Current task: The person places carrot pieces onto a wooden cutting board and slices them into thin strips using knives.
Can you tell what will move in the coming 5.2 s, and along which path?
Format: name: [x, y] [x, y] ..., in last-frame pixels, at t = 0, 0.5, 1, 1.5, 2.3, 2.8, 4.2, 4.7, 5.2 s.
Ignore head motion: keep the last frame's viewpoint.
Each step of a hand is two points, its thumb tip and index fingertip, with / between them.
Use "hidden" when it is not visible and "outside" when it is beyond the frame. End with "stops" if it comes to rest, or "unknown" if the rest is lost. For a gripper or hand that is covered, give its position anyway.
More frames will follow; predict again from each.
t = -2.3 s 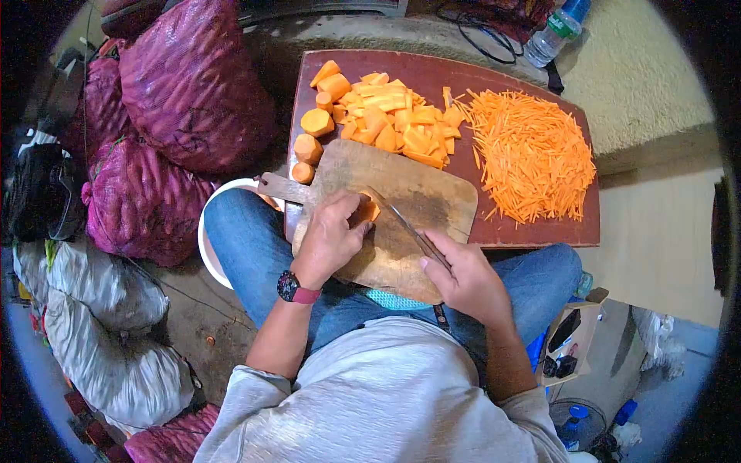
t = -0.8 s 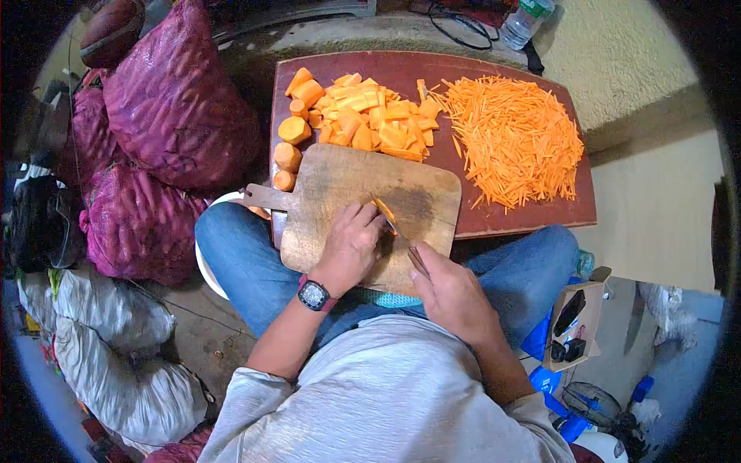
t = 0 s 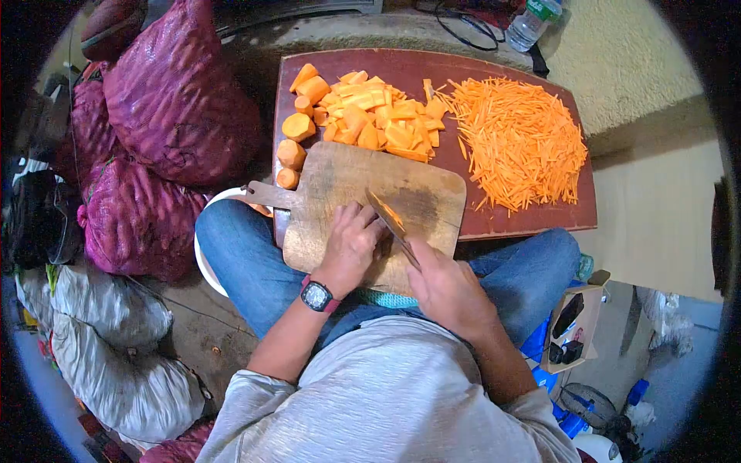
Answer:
kitchen knife with wooden handle: [395, 230] [389, 228] [392, 231] [378, 218] [380, 222] [377, 226] [374, 235] [443, 223] [495, 175]
left hand: [375, 240]/[385, 220] [374, 238]/[385, 219] [374, 242]/[381, 219] [376, 245]/[381, 227] [370, 247]/[378, 222] [369, 252]/[373, 222] [351, 228]/[348, 226] [343, 217]/[342, 216] [406, 206]/[396, 205]
right hand: [411, 270]/[412, 245] [406, 266]/[407, 244] [411, 268]/[409, 247] [395, 259]/[395, 237] [398, 263]/[397, 236] [394, 264]/[393, 239] [395, 271]/[394, 249] [458, 240]/[451, 232] [498, 208]/[507, 182]

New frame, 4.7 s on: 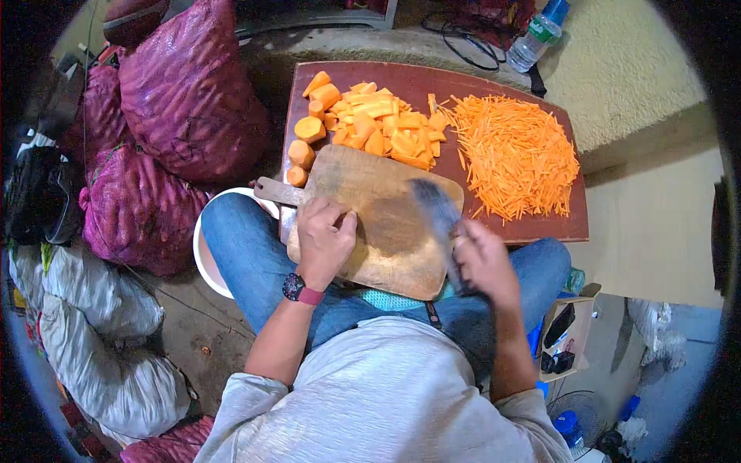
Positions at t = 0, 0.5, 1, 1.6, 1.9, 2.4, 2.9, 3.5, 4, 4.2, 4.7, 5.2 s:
kitchen knife with wooden handle: [442, 226] [491, 184] [500, 197] [482, 188] [479, 185] [479, 186] [479, 188] [449, 221] [432, 254] [426, 255] [399, 236] [397, 238]
stack of carrot slices: hidden hidden hidden hidden hidden [400, 135] [402, 131] [394, 223] [392, 231] stops
left hand: [348, 215]/[347, 214] [408, 207]/[400, 205] [483, 155]/[485, 144] [381, 110]/[380, 90] [401, 138]/[403, 112] [407, 148]/[398, 131] [408, 137]/[412, 121] [389, 225]/[392, 208] [378, 248]/[388, 231] [380, 256]/[392, 236] stops
right hand: [455, 241]/[450, 235] [493, 215]/[503, 189] [494, 225]/[504, 206] [487, 220]/[493, 198] [484, 216]/[488, 194] unknown

